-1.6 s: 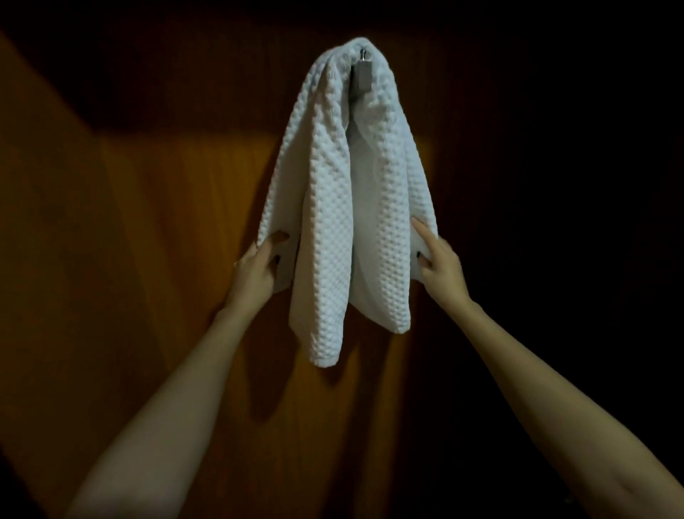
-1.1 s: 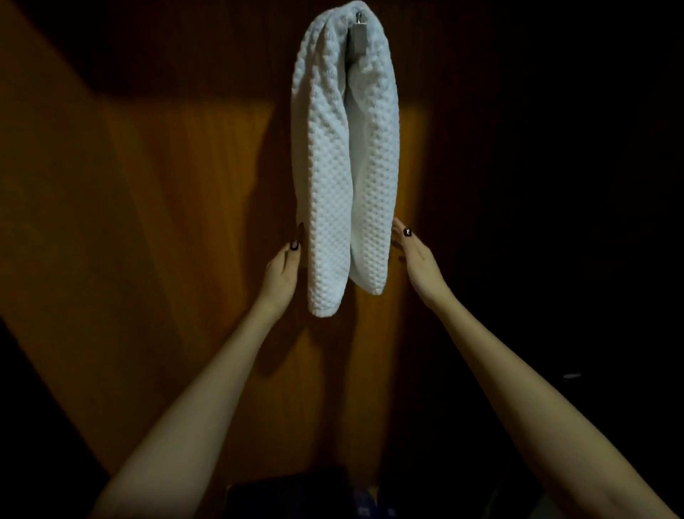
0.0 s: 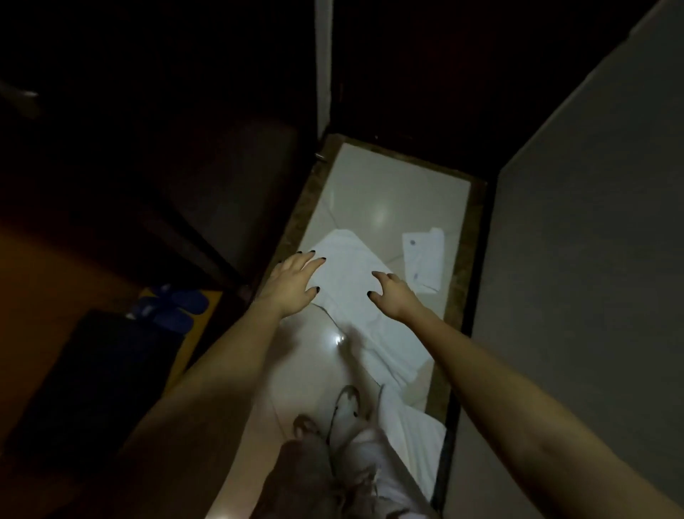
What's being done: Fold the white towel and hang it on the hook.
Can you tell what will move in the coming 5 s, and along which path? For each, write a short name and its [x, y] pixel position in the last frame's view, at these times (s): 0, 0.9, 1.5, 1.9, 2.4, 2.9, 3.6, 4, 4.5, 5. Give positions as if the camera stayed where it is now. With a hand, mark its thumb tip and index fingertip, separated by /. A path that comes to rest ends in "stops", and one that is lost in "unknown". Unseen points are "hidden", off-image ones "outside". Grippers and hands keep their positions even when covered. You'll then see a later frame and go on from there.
small white towel with logo: [424, 260] [424, 260] [424, 260] [424, 260] [429, 253] [466, 171] outside outside [351, 67] [250, 206]
left hand: [317, 285]/[321, 253] [427, 238]/[434, 224] [457, 218]/[452, 211] [436, 230]/[428, 227] [436, 230]/[431, 233] [471, 157]/[467, 157] [442, 31]/[434, 37] [381, 9]/[375, 14] [312, 46]/[321, 68] [201, 208]/[182, 205]
right hand: [371, 291]/[377, 271] [456, 261]/[463, 255] [475, 230]/[474, 228] [446, 232]/[447, 225] [441, 227]/[441, 226] [477, 153]/[479, 157] outside outside outside [200, 146]/[208, 152]

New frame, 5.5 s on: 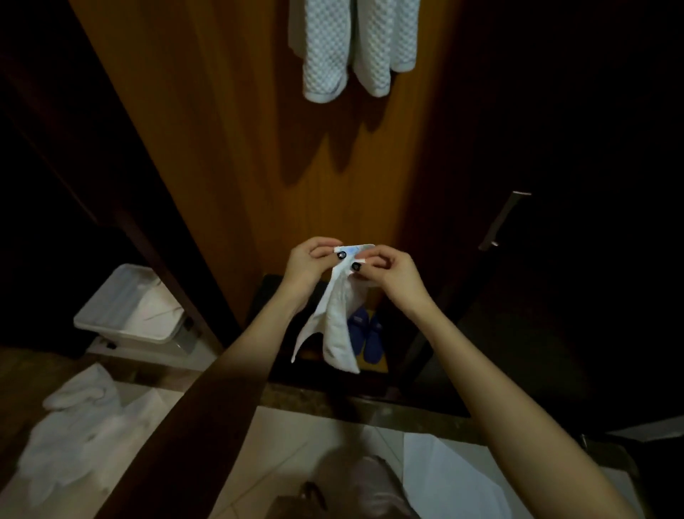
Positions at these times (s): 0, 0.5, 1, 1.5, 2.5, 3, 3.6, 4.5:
small white towel with logo: [337, 308] [310, 248] [311, 229] [318, 206] [312, 211] [317, 190] [320, 201] [320, 195]
left hand: [343, 259]/[342, 247] [309, 198]/[313, 189] [313, 177]/[310, 159] [282, 160]/[279, 141] [279, 152]/[279, 145] [298, 140]/[294, 135] [311, 150]/[309, 136] [316, 145]/[323, 136]
right hand: [357, 270]/[355, 262] [316, 197]/[316, 200] [332, 171]/[338, 191] [346, 166]/[366, 171] [340, 156]/[325, 142] [331, 160]/[336, 157] [347, 154]/[345, 150] [352, 159]/[343, 140]

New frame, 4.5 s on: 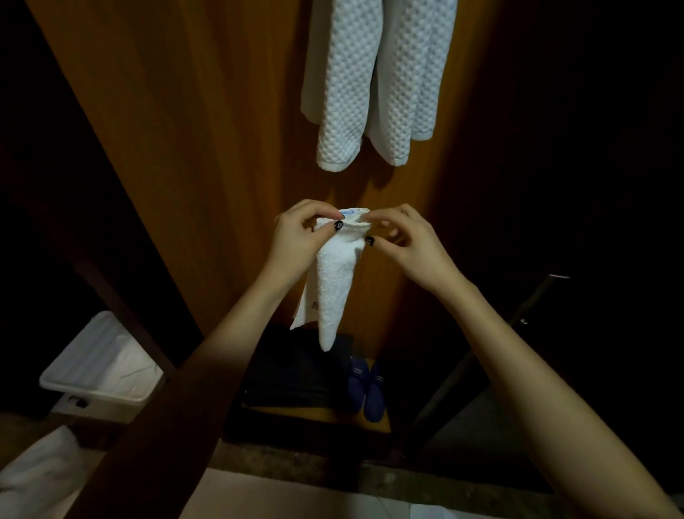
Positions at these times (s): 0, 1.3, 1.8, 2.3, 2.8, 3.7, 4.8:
small white towel with logo: [335, 276] [339, 267] [344, 257] [353, 233] [368, 223] [393, 223] [402, 221]
left hand: [333, 225]/[341, 216] [340, 221]/[343, 219] [325, 208]/[316, 204] [338, 252]/[321, 240] [348, 257]/[342, 260] [369, 271]/[352, 268] [352, 282]/[355, 278]
right hand: [372, 241]/[363, 220] [368, 189]/[366, 175] [356, 209]/[343, 187] [366, 189]/[357, 163] [383, 179]/[376, 151] [417, 177]/[416, 146] [434, 181]/[440, 154]

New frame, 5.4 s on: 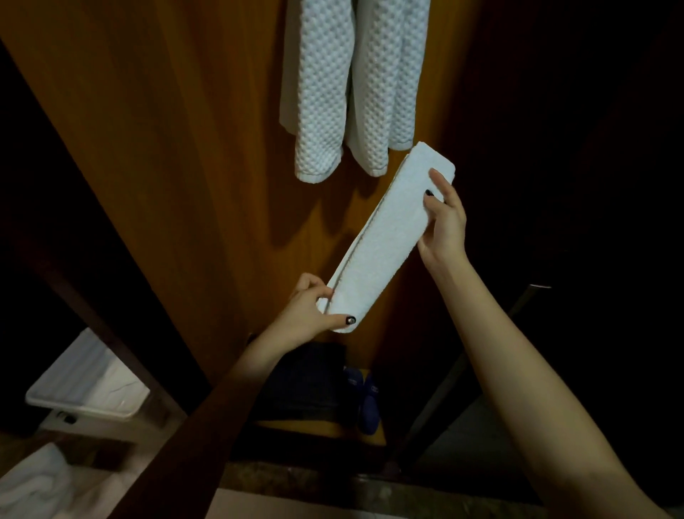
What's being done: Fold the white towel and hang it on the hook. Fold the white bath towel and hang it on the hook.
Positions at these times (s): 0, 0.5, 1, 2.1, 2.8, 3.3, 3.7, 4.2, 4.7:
small white towel with logo: [389, 235] [385, 221] [292, 131] outside outside outside outside stops
left hand: [348, 317]/[336, 302] [313, 265]/[312, 269] [220, 136]/[240, 124] outside outside outside [338, 75]/[336, 8] [424, 430]/[456, 397] outside
right hand: [422, 200]/[427, 175] [437, 196]/[444, 168] [419, 134]/[432, 111] outside outside outside [373, 97]/[416, 53] [442, 474]/[478, 446] outside

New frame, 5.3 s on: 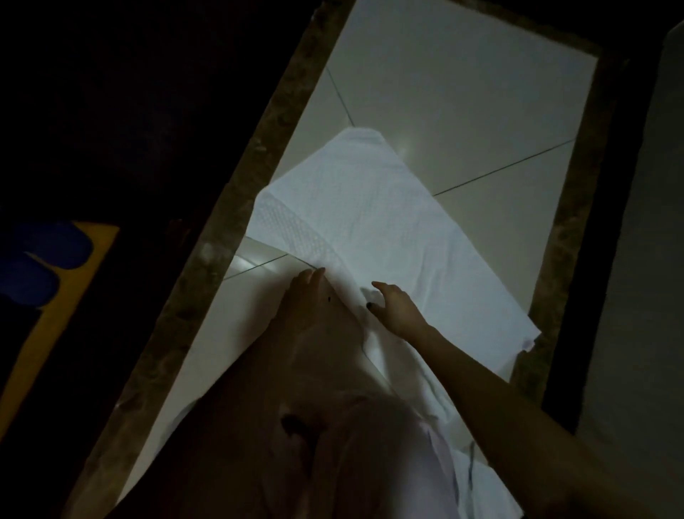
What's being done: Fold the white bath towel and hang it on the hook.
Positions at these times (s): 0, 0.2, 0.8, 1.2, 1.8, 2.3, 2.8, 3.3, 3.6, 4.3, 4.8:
white waffle-textured bath towel: [395, 257] [395, 257] [379, 246] [313, 218] hidden hidden hidden hidden hidden hidden hidden
left hand: [327, 295]/[323, 267] [326, 277]/[321, 250] [302, 246]/[300, 246] [335, 108]/[347, 67] unknown
right hand: [367, 306]/[375, 283] [347, 282]/[356, 263] [345, 244]/[344, 249] [386, 98]/[377, 125] unknown

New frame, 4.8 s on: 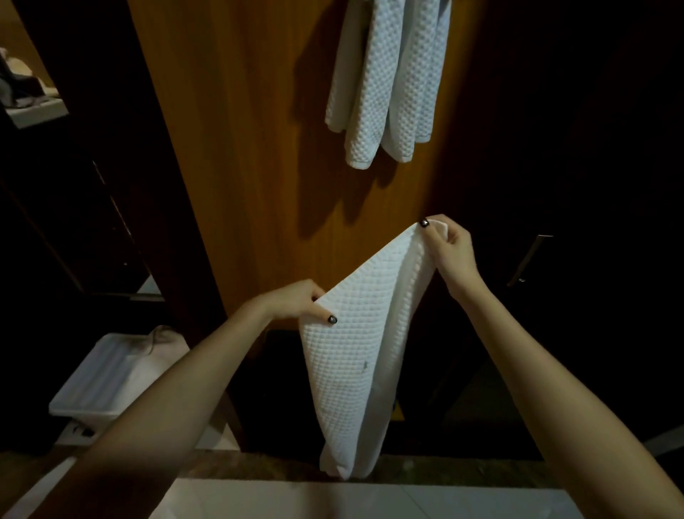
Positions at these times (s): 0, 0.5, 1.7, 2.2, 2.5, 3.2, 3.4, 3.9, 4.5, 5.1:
white waffle-textured bath towel: [363, 348] [401, 349] [361, 330] [357, 315] [349, 328] [405, 353] [402, 344] [378, 329] [367, 335] [383, 331]
left hand: [337, 322]/[335, 322] [337, 319]/[332, 328] [353, 232]/[361, 234] [342, 227]/[348, 230] [374, 241]/[378, 213] [414, 267]/[419, 264] [416, 253]/[408, 259] [394, 255]/[386, 259] [396, 247]/[382, 249] [344, 285]/[332, 282]
right hand: [422, 223]/[414, 230] [477, 262]/[469, 271] [382, 256]/[389, 264] [391, 248]/[387, 258] [381, 244]/[378, 250] [421, 258]/[420, 272] [426, 267]/[428, 271] [400, 245]/[404, 251] [411, 238]/[414, 247] [427, 245]/[426, 245]

